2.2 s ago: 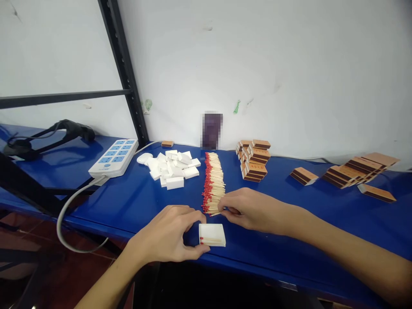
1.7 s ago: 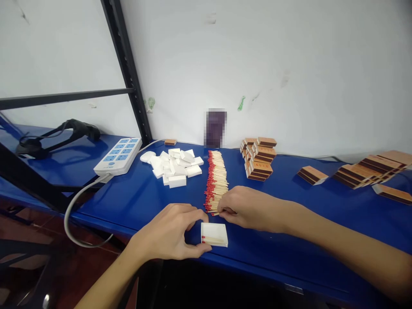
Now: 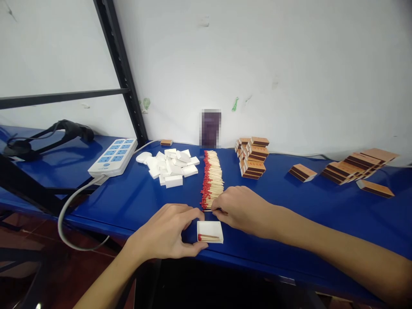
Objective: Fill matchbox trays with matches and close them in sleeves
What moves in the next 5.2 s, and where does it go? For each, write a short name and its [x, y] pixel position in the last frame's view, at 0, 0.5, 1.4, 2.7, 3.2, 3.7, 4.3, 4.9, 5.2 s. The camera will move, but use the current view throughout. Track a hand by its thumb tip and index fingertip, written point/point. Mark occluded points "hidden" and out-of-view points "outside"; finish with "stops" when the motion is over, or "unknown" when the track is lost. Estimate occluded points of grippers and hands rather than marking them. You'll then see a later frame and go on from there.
red-tipped match: [209, 210] [210, 211] [208, 231] hidden hidden hidden hidden hidden hidden
red-tipped match: hidden hidden hidden [213, 212] [206, 230] hidden hidden hidden hidden
red-tipped match: hidden hidden hidden hidden hidden [222, 215] [213, 212] stops
right hand: [217, 209]/[222, 216] [219, 209]/[227, 219] [221, 231]/[222, 236] [223, 210]/[223, 215] [216, 231]/[219, 237] [229, 213]/[229, 218] [218, 208]/[221, 212] [219, 207]/[221, 211] [223, 211]/[225, 215]

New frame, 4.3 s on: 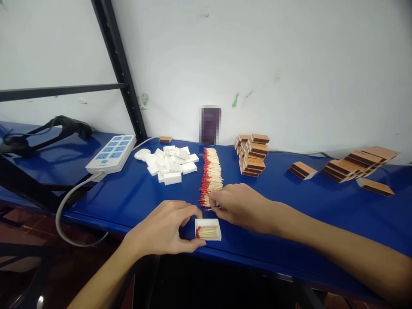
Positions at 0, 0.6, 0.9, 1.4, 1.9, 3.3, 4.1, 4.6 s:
red-tipped match: [211, 209] [210, 207] [211, 208] [203, 227] hidden hidden hidden hidden
right hand: [217, 204]/[220, 208] [218, 204]/[219, 207] [221, 207]/[224, 211] [212, 227]/[213, 230] [221, 201]/[224, 207] [218, 207]/[222, 213] [216, 207]/[219, 213] [226, 213]/[228, 218]

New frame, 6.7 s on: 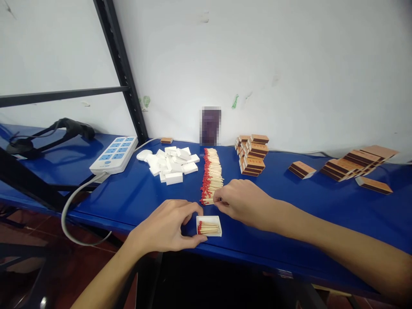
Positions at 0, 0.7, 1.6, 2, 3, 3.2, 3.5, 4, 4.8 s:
red-tipped match: [211, 203] [211, 207] [204, 222] hidden hidden hidden hidden hidden hidden
red-tipped match: hidden hidden hidden hidden [209, 206] [209, 213] [204, 221] hidden hidden
right hand: [220, 200]/[225, 208] [217, 207]/[220, 216] [210, 225]/[209, 227] [214, 199]/[218, 208] [217, 203]/[222, 210] [218, 210]/[223, 217] [210, 221]/[213, 228] [215, 201]/[223, 209] [215, 201]/[221, 208]

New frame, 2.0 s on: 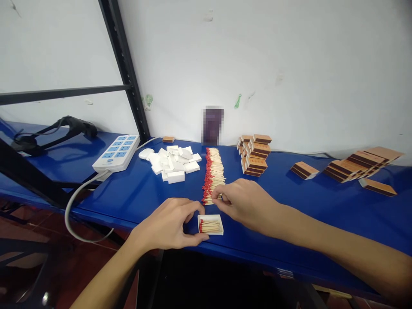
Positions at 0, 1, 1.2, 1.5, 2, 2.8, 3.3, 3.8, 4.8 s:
red-tipped match: hidden [212, 206] [212, 212] [207, 220] hidden hidden hidden hidden hidden
red-tipped match: hidden hidden hidden hidden hidden [211, 204] [212, 202] [208, 220] hidden
right hand: [217, 199]/[221, 207] [219, 202]/[225, 209] [221, 209]/[226, 216] [213, 220]/[216, 227] [218, 201]/[226, 209] [217, 200]/[223, 207] [219, 200]/[223, 208] [219, 221]/[218, 227] [221, 205]/[221, 211]

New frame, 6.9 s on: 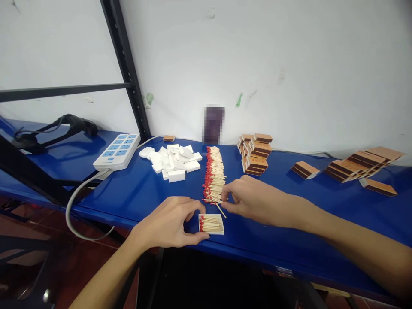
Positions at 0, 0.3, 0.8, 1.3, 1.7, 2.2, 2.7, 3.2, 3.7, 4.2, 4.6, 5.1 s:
red-tipped match: hidden hidden hidden hidden hidden hidden hidden hidden [219, 206] [220, 206] [213, 214] [208, 221]
right hand: [224, 204]/[227, 207] [228, 207]/[230, 214] [226, 201]/[226, 205] [232, 209]/[234, 215] [232, 211]/[234, 215] [229, 210]/[231, 213] [226, 218]/[227, 220] [229, 219]/[228, 218] [229, 206]/[225, 205] [232, 206]/[232, 211] [224, 220]/[226, 222] [217, 225]/[220, 231]

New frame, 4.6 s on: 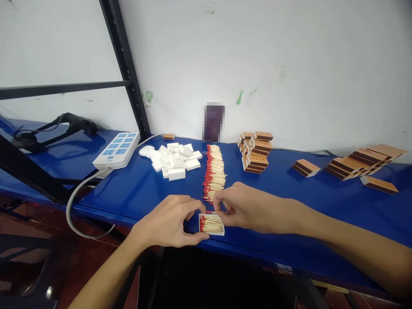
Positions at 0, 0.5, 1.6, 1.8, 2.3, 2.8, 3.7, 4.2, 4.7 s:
red-tipped match: [213, 212] [208, 219] hidden hidden hidden hidden hidden hidden hidden
red-tipped match: hidden hidden [216, 201] [217, 204] [208, 218] hidden hidden hidden hidden
right hand: [223, 218]/[226, 220] [216, 223]/[220, 228] [221, 200]/[224, 206] [224, 205]/[227, 211] [216, 222]/[218, 227] [221, 206]/[221, 210] [219, 200]/[218, 205] [219, 200]/[216, 205] [220, 198]/[223, 206]

